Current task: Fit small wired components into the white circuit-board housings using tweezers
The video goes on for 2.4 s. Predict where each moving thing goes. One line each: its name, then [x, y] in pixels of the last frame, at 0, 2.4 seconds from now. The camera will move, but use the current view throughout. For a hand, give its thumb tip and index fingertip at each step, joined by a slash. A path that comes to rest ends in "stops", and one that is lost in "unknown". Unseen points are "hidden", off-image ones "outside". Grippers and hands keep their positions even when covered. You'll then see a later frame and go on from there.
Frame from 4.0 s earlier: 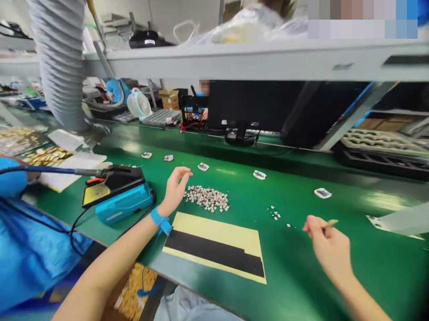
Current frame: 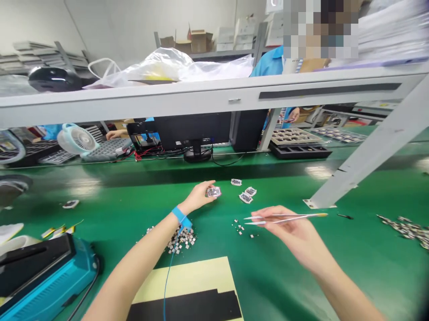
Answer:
white-tipped metal tweezers: [285, 218] [221, 236]
white circuit-board housing: [213, 192] [207, 242]
left hand: [215, 198]/[216, 183] [203, 256]/[209, 256]
right hand: [260, 220]/[258, 217] [222, 283]/[223, 252]

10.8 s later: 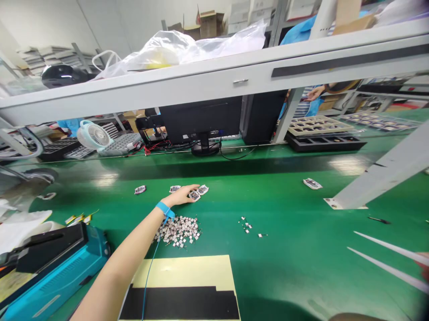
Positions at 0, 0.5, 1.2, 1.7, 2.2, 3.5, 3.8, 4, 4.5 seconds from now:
white-tipped metal tweezers: hidden hidden [317, 241] [305, 251] [255, 220] hidden hidden [272, 298] [266, 298]
white circuit-board housing: [194, 194] [205, 193] [219, 218] [216, 235] [217, 263] [218, 251] [218, 253] [217, 252] [213, 255]
white circuit-board housing: [202, 189] [215, 187] [204, 186] stops
left hand: [198, 199]/[201, 187] [208, 196]/[210, 188] [221, 235]/[215, 190] [224, 263]/[212, 205] [217, 229]/[244, 259] [221, 282]/[194, 282] [223, 289]/[207, 292] [222, 289]/[211, 283] [223, 292]/[210, 261]

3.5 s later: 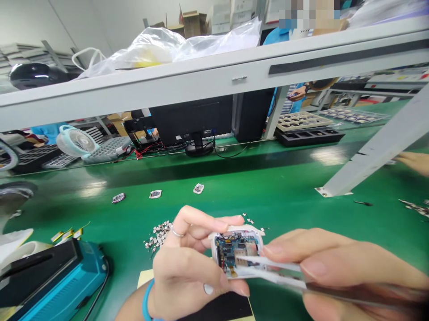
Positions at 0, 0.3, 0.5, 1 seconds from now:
left hand: [248, 285]/[219, 290] [252, 293]/[235, 298] [250, 293]/[238, 288] [254, 296]/[232, 265]

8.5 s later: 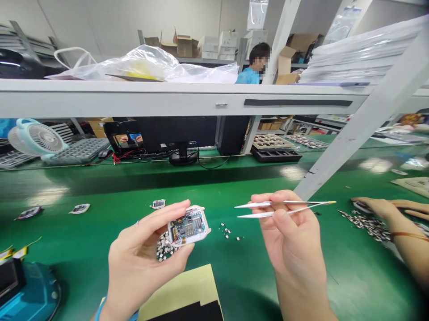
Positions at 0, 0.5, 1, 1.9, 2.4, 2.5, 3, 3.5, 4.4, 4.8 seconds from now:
white-tipped metal tweezers: [285, 209] [283, 209] [283, 211] [284, 213] [283, 213] [282, 212] [279, 217] [271, 263] [261, 265] [258, 275]
white circuit-board housing: [188, 226] [187, 226] [187, 227] [187, 228] [188, 228] [188, 228] [191, 231] [212, 245] [210, 249] [210, 256]
left hand: [189, 237]/[186, 210] [187, 239]/[184, 209] [186, 239]/[184, 210] [184, 240]/[182, 209] [185, 240]/[183, 209] [185, 242]/[184, 211] [187, 246]/[184, 249] [209, 263]/[209, 241] [210, 266]/[204, 277] [214, 278]/[203, 274]
right hand: [272, 208]/[275, 199] [274, 209]/[276, 199] [274, 211]/[274, 204] [274, 215]/[273, 205] [273, 215]/[272, 204] [271, 215]/[272, 205] [266, 222]/[269, 212] [244, 284]/[244, 260] [257, 284]/[246, 267] [259, 298]/[255, 275]

